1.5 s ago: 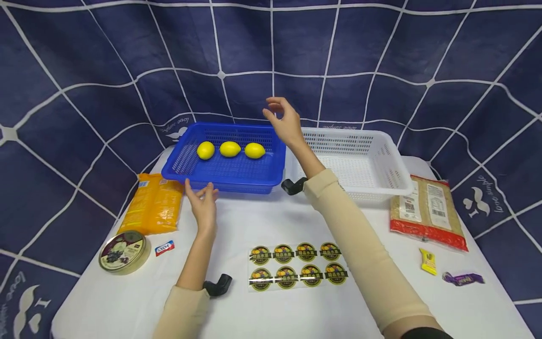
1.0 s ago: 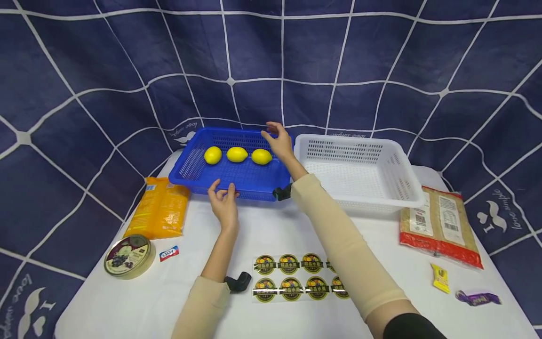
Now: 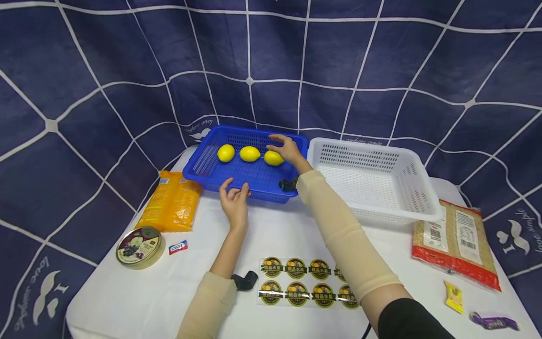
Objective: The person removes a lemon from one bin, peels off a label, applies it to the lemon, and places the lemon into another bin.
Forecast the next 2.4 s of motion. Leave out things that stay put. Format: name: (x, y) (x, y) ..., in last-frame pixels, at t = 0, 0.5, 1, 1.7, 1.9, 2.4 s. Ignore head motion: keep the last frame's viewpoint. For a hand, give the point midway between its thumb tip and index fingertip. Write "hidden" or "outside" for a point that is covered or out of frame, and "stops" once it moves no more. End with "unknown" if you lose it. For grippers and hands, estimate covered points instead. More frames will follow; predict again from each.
yellow lemon: (274, 158) (273, 158) (273, 158) (271, 166) (270, 163) (260, 134)
right hand: (264, 140) (263, 149) (266, 154) (261, 164) (260, 161) (249, 132)

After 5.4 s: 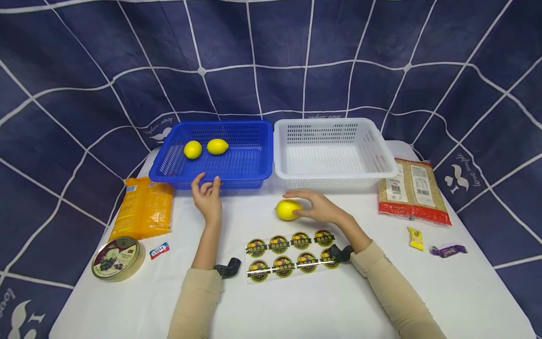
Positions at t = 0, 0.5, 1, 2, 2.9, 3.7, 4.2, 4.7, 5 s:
round black and gold label: (256, 248) (256, 248) (256, 248) (256, 248) (256, 248) (262, 235) (263, 235) (267, 227) (286, 204)
left hand: (205, 175) (215, 191) (245, 241) (249, 243) (246, 237) (248, 239) (248, 240) (245, 237) (236, 222)
right hand: (286, 207) (294, 218) (294, 241) (294, 245) (259, 231) (259, 231) (261, 230) (267, 221) (288, 199)

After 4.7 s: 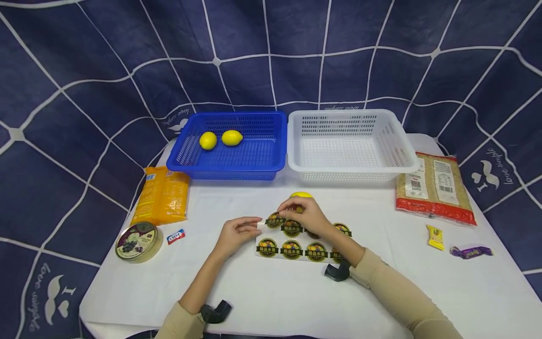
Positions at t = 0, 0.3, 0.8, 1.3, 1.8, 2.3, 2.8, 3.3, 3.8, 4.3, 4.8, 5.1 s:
round black and gold label: (275, 220) (294, 198) (317, 185) (312, 193) (304, 202) stops
left hand: (256, 229) (247, 214) (292, 199) (296, 204) stops
right hand: (277, 214) (298, 193) (322, 180) (314, 187) (305, 196) (303, 196) (302, 197) (301, 197) stops

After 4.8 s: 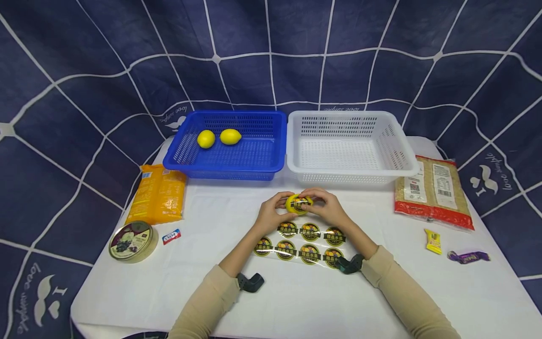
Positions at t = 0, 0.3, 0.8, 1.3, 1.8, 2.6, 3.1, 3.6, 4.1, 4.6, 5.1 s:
yellow lemon: (298, 204) (298, 204) (298, 203) (299, 204) (298, 204) (297, 204) (296, 205) (295, 203) (291, 198) (291, 198) (299, 177)
round black and gold label: (302, 203) (301, 202) (300, 203) (299, 203) (298, 203) (297, 202) (296, 205) (292, 201) (287, 195) (288, 196) (296, 178)
left hand: (292, 206) (292, 206) (292, 206) (293, 204) (294, 205) (293, 205) (294, 205) (291, 203) (285, 196) (287, 197) (293, 179)
right hand: (299, 203) (299, 203) (299, 204) (299, 205) (299, 205) (300, 205) (299, 205) (302, 202) (328, 178) (358, 170) (370, 170)

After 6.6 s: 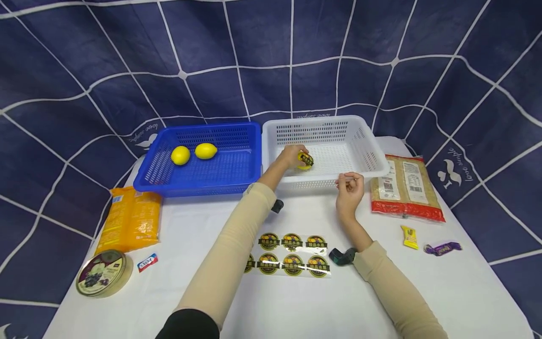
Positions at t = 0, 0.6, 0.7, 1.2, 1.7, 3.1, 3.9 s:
yellow lemon: (303, 161) (308, 158) (311, 157) (322, 152) stops
round black and gold label: (307, 159) (311, 154) (313, 152) (322, 148) stops
left hand: (305, 159) (308, 154) (311, 152) (318, 148) (317, 143) (176, 183) (183, 185)
right hand: (343, 175) (343, 176) (343, 176) (343, 177) (342, 178) (310, 184) (201, 100)

